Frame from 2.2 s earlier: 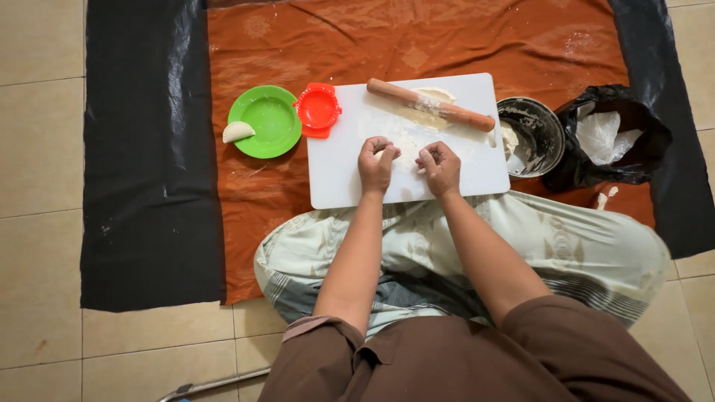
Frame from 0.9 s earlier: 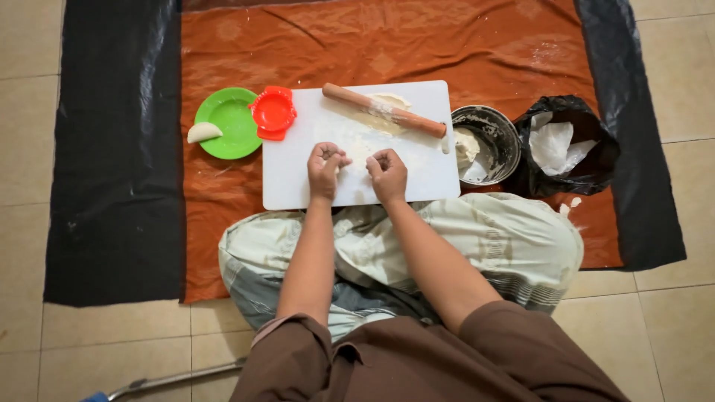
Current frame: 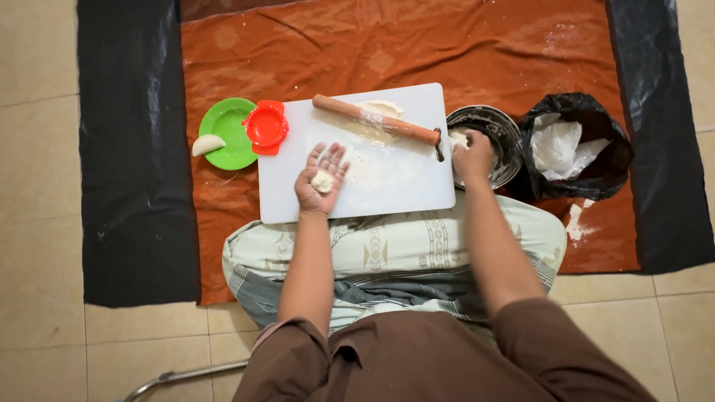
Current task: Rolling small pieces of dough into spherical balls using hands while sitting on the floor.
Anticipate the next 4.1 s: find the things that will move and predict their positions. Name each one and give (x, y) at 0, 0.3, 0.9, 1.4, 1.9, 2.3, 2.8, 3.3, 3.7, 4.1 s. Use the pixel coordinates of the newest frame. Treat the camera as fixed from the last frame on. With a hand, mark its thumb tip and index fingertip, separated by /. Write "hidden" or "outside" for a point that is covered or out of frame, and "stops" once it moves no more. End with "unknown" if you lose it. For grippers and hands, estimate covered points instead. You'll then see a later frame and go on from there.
small white dough ball: (322, 181) (347, 174) (356, 171) (356, 166) (339, 154) (338, 163) (352, 174) (377, 172) (398, 170) (340, 168)
left hand: (315, 169)/(320, 143) (338, 162)/(356, 133) (348, 160)/(362, 136) (352, 151)/(365, 159) (323, 129)/(336, 147) (330, 139)/(339, 154) (351, 151)/(355, 159) (353, 149)/(359, 152) (354, 156)/(357, 157) (347, 159)/(352, 152)
right hand: (457, 147)/(466, 134) (460, 156)/(464, 148) (363, 168)/(366, 165) (356, 172)/(359, 167) (379, 177)/(388, 176) (480, 143)/(489, 138) (476, 140)/(487, 136) (363, 162)/(358, 164) (374, 165)/(388, 164) (381, 177)/(366, 153)

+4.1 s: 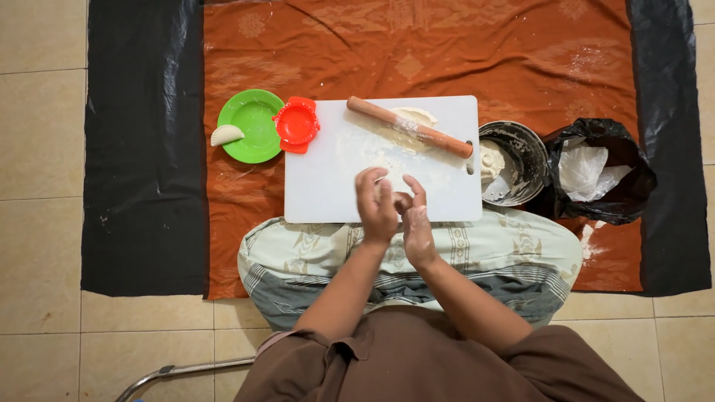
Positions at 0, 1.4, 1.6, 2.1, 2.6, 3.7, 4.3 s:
small white dough ball: (378, 190) (434, 225) (414, 226) (371, 243) hidden (422, 287) (404, 259)
left hand: (387, 181)/(390, 173) (388, 217)/(398, 207) (397, 234)/(406, 211) (387, 228)/(390, 241) (385, 245)/(390, 210) (406, 248)/(405, 270) (407, 289)/(412, 249)
right hand: (425, 206)/(405, 175) (409, 217)/(419, 218) (419, 212)/(417, 198) (420, 261)/(400, 254) (409, 254)/(404, 242) (423, 314)/(413, 275) (407, 248)/(415, 243)

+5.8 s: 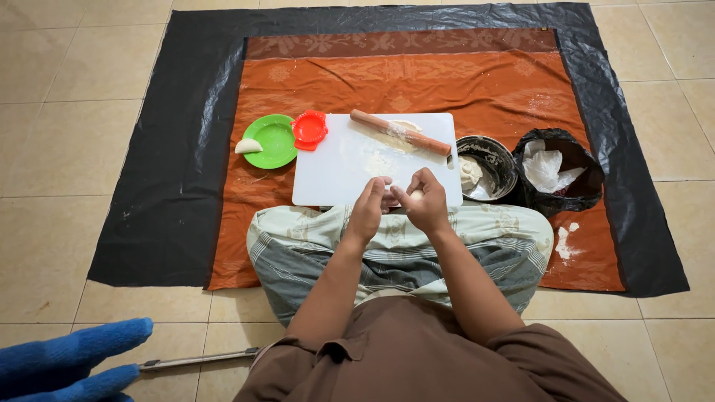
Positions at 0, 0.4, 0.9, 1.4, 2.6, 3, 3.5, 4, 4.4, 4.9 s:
small white dough ball: (417, 194) (382, 186) (389, 199) (422, 198) (403, 195) (399, 182) (370, 194) (413, 187) (387, 175) (383, 203)
left hand: (379, 178)/(393, 181) (395, 183)/(384, 171) (380, 178)/(385, 179) (385, 181)/(392, 182) (379, 183)/(394, 171) (397, 184)/(384, 165) (361, 172)/(368, 188) (377, 170)/(385, 171) (377, 173)/(375, 171) (375, 172)/(382, 179)
right hand: (393, 188)/(412, 188) (408, 191)/(397, 176) (392, 206)/(384, 191) (398, 190)/(414, 194) (389, 186)/(394, 185) (410, 180)/(410, 161) (386, 201)/(379, 186) (402, 173)/(400, 188) (392, 178)/(391, 165) (387, 197)/(382, 180)

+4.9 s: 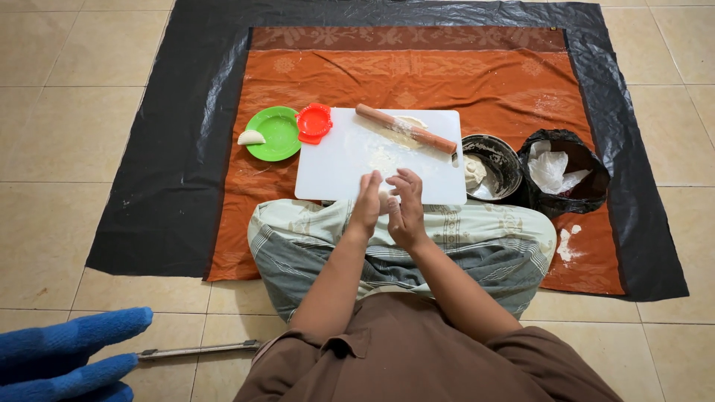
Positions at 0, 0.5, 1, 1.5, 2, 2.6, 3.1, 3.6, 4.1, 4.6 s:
small white dough ball: (385, 201) (420, 195) (364, 187) (383, 191) (427, 185) (381, 199) (416, 193) (363, 186) (375, 199) (373, 180)
left hand: (378, 170)/(384, 177) (385, 176)/(389, 179) (376, 175)/(379, 179) (367, 177)/(384, 175) (379, 177)/(395, 180) (377, 178)/(383, 201) (380, 179)/(392, 181) (371, 177)/(370, 173) (365, 177)/(371, 180) (366, 166)/(381, 169)
right hand: (390, 195)/(384, 178) (404, 183)/(410, 197) (396, 187)/(377, 173) (391, 189)/(380, 184) (414, 177)/(418, 179) (388, 197)/(386, 184) (394, 181)/(407, 196) (392, 203)/(382, 171) (385, 191)/(375, 183) (399, 180)/(389, 188)

